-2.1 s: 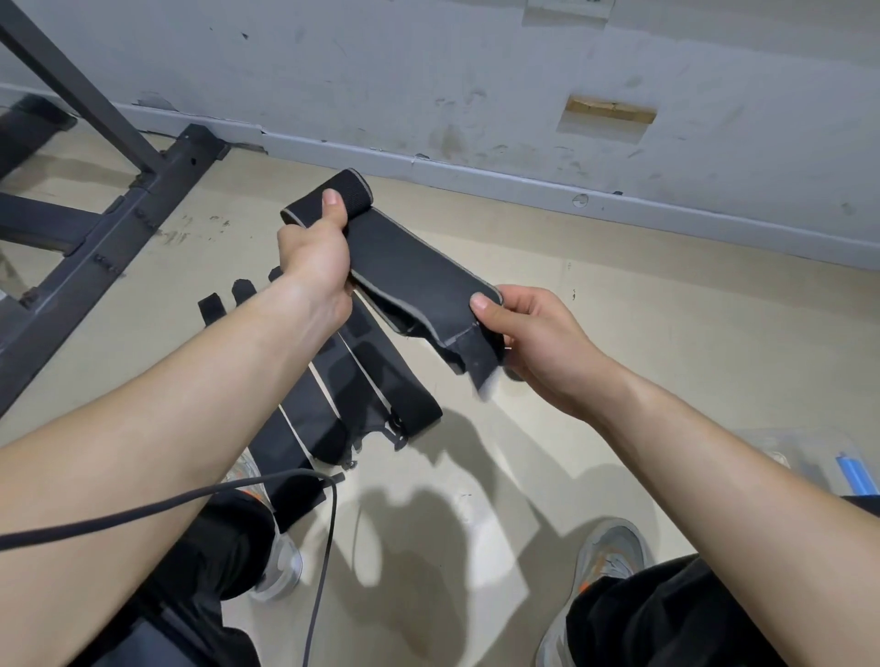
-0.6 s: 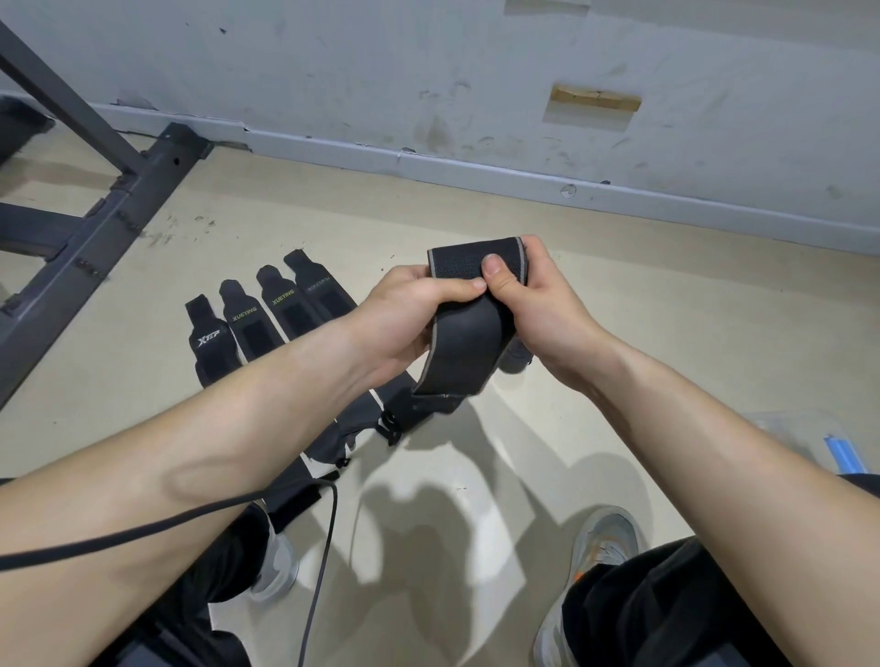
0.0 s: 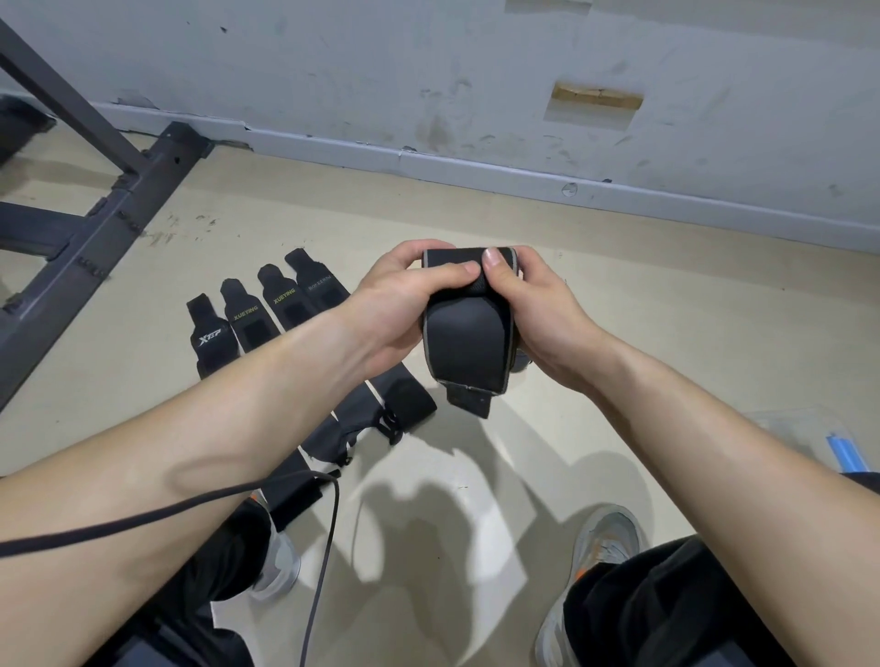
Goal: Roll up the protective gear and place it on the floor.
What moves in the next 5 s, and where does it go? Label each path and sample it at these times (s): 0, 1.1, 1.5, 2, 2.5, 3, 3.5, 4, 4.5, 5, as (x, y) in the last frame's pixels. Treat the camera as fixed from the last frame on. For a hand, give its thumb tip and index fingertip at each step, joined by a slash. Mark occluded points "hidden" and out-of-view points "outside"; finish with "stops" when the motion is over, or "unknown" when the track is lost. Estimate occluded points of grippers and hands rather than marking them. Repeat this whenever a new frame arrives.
black wrist wrap with light edging: (469, 323) (457, 296) (474, 308) (456, 307) (466, 290) (466, 308) (448, 279) (439, 267) (422, 258) (420, 258)
left hand: (473, 272)/(459, 255) (442, 242)/(415, 218) (473, 273)/(451, 242) (458, 247)/(476, 274) (454, 256)/(441, 236) (469, 298)/(458, 255) (434, 244)/(441, 260) (424, 233)/(433, 246) (402, 230)/(407, 244) (407, 239)/(378, 229)
right hand: (484, 247)/(479, 262) (465, 287)/(453, 311) (489, 241)/(471, 258) (471, 265)/(473, 259) (464, 289)/(454, 283) (475, 255)/(450, 283) (471, 267)/(477, 274) (470, 285)/(485, 276) (473, 294)/(480, 307) (466, 290)/(476, 303)

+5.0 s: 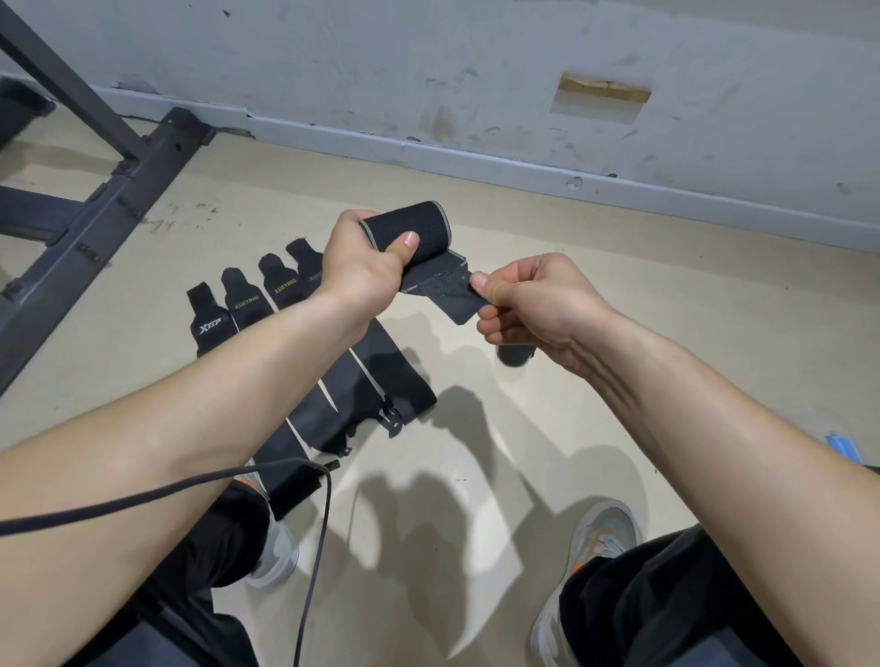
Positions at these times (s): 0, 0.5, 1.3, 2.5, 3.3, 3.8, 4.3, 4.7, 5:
black wrist wrap with light edging: (424, 248) (427, 247) (452, 274) (460, 285) (453, 299) (466, 310) (477, 318) (465, 319) (465, 356)
left hand: (411, 228)/(381, 218) (418, 236)/(395, 214) (441, 246)/(439, 249) (476, 306)/(480, 269) (446, 271)/(434, 252) (453, 265)/(455, 270) (475, 268)/(473, 302) (468, 270)/(469, 292) (455, 326)/(468, 341)
right hand: (470, 281)/(480, 295) (462, 296)/(474, 308) (482, 284)/(476, 289) (501, 308)/(476, 301) (474, 277)/(462, 267) (479, 293)/(469, 302) (492, 270)/(497, 310) (492, 295)/(483, 320) (483, 338)/(462, 347)

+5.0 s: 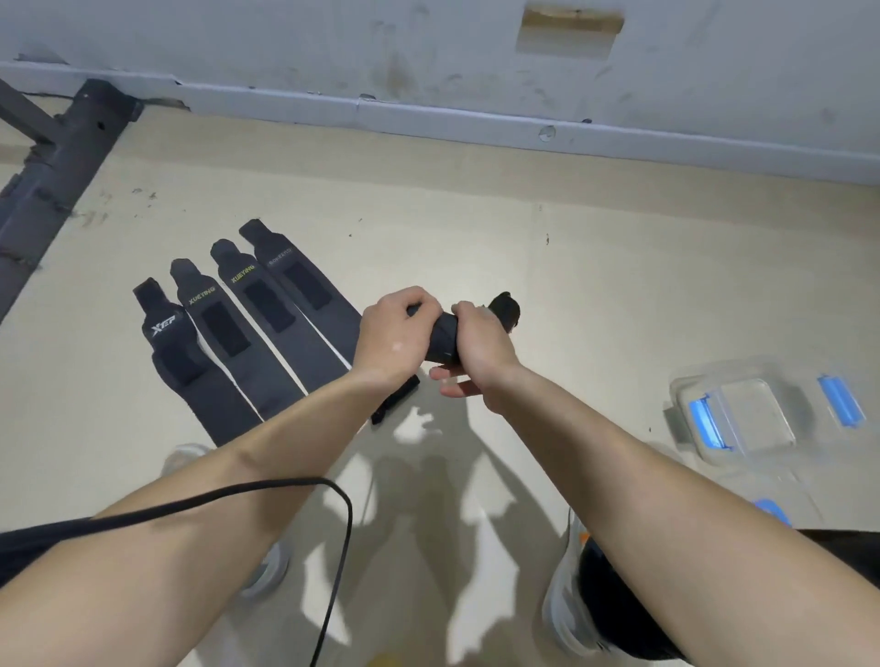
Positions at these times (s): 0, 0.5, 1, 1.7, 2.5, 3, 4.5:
black wrist wrap with light edging: (443, 337) (469, 359) (503, 346) stops
black wrist wrap with gray stripes: (327, 309) (327, 309) (327, 309) (327, 309) (327, 312) (350, 316) (428, 265)
left hand: (428, 306)/(443, 321) (445, 337)/(442, 340) (479, 362)/(487, 349) (398, 379)/(405, 371) (380, 373)/(367, 390) (354, 305)/(351, 318) (379, 144)/(390, 141)
right hand: (459, 316)/(438, 328) (465, 357)/(477, 353) (484, 353)/(502, 341) (452, 399)/(457, 393) (397, 375)/(404, 374) (380, 299)/(390, 302) (431, 121)/(420, 124)

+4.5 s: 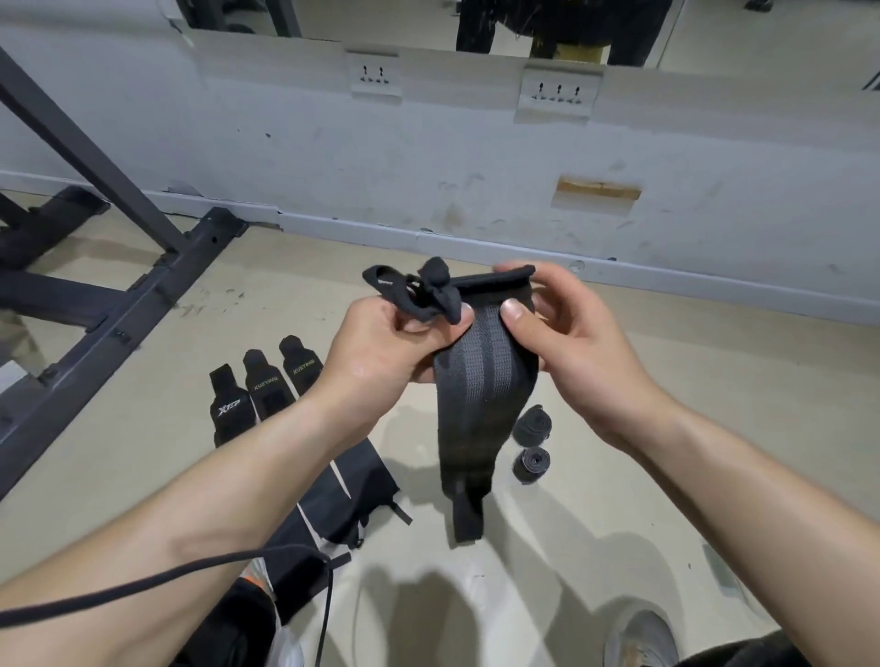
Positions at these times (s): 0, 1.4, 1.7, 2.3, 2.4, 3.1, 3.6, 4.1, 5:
black wrist wrap with gray stripes: (478, 385) (504, 399) (515, 406) (498, 408) (495, 409) (485, 413) (484, 410) (467, 416) (469, 409)
left hand: (461, 313)/(468, 311) (461, 321)/(444, 310) (435, 307)/(446, 298) (429, 281)/(451, 299) (454, 314)/(469, 333) (462, 332)/(463, 315) (454, 328)/(462, 309) (463, 330)/(444, 290) (462, 325)/(463, 314)
right hand: (500, 304)/(491, 303) (518, 300)/(502, 311) (520, 300)/(501, 313) (492, 328)/(480, 329) (487, 332)/(476, 333) (493, 319)/(504, 328) (494, 318)/(491, 319) (478, 325)/(477, 321) (478, 334)/(481, 316)

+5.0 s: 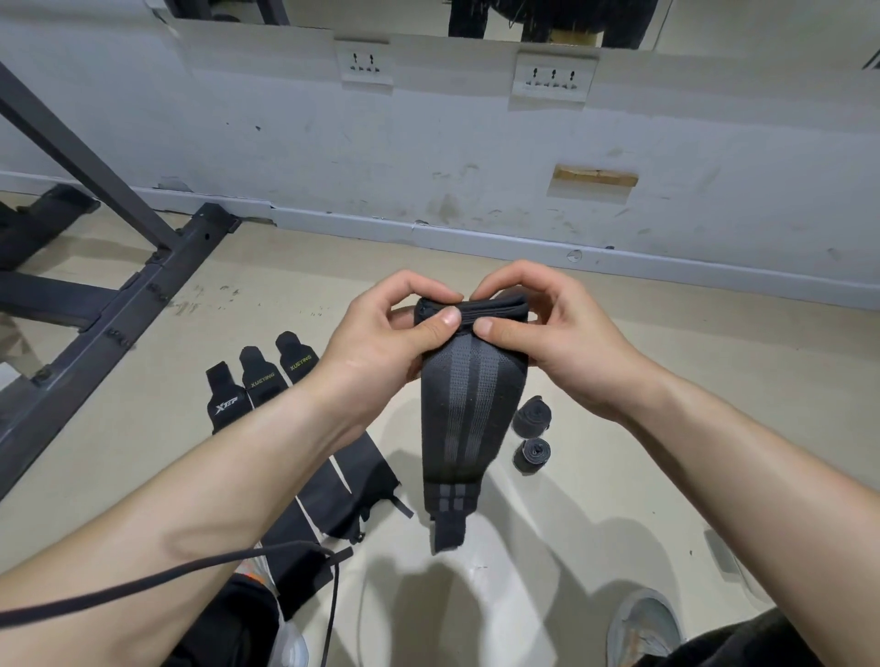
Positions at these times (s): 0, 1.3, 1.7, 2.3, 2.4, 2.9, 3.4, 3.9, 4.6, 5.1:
black wrist wrap with gray stripes: (467, 402) (452, 403) (463, 397) (457, 400) (460, 394) (466, 396) (451, 400) (458, 391) (452, 377) (430, 400)
left hand: (458, 315)/(458, 304) (455, 335)/(451, 310) (465, 322)/(467, 318) (458, 338)/(441, 302) (457, 326)/(440, 307) (468, 297)/(457, 314) (451, 321)/(440, 306) (444, 313)/(449, 271) (437, 313)/(425, 297) (436, 293)/(433, 299)
right hand: (475, 325)/(477, 305) (467, 315)/(466, 314) (469, 326)/(472, 311) (468, 304)/(457, 320) (478, 310)/(465, 315) (481, 306)/(477, 295) (467, 322)/(463, 302) (452, 330)/(435, 321) (476, 283)/(438, 301) (448, 313)/(435, 299)

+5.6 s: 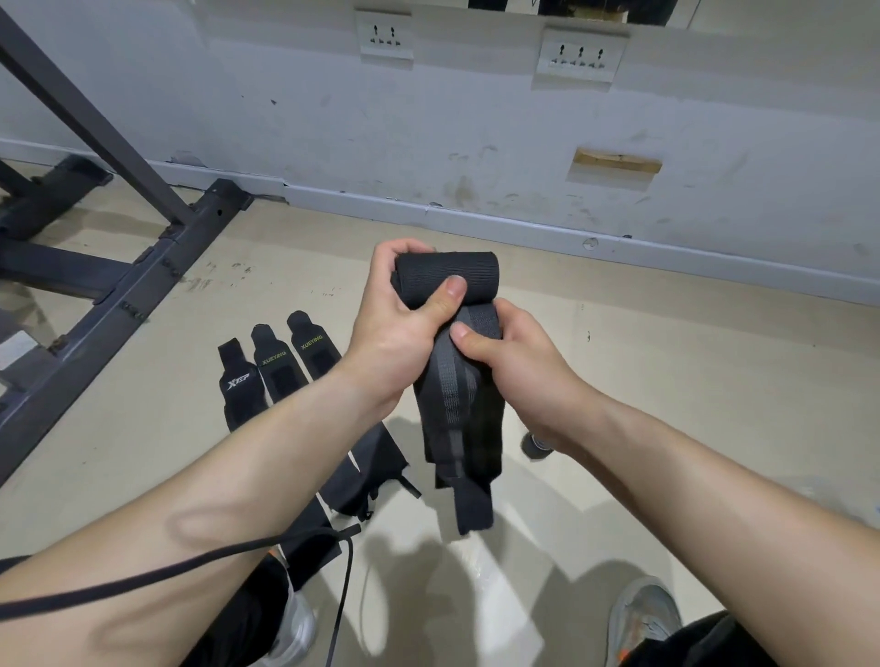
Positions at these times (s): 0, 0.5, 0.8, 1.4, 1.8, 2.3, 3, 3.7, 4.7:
black wrist wrap with gray stripes: (457, 369) (483, 378) (471, 373) (472, 385) (465, 385) (444, 388) (479, 386) (474, 386) (479, 365)
left hand: (458, 284)/(435, 257) (481, 318)/(460, 271) (480, 264)/(471, 295) (481, 323)/(449, 283) (470, 290)/(476, 308) (412, 267)/(398, 282) (483, 327)/(456, 282) (473, 311)/(460, 280) (478, 298)/(448, 259)
right hand: (455, 328)/(446, 313) (494, 273)/(459, 305) (484, 289)/(470, 299) (489, 279)/(470, 298) (481, 293)/(480, 289) (433, 358)/(440, 342) (495, 281)/(487, 295) (487, 277)/(472, 294) (465, 333)/(460, 327)

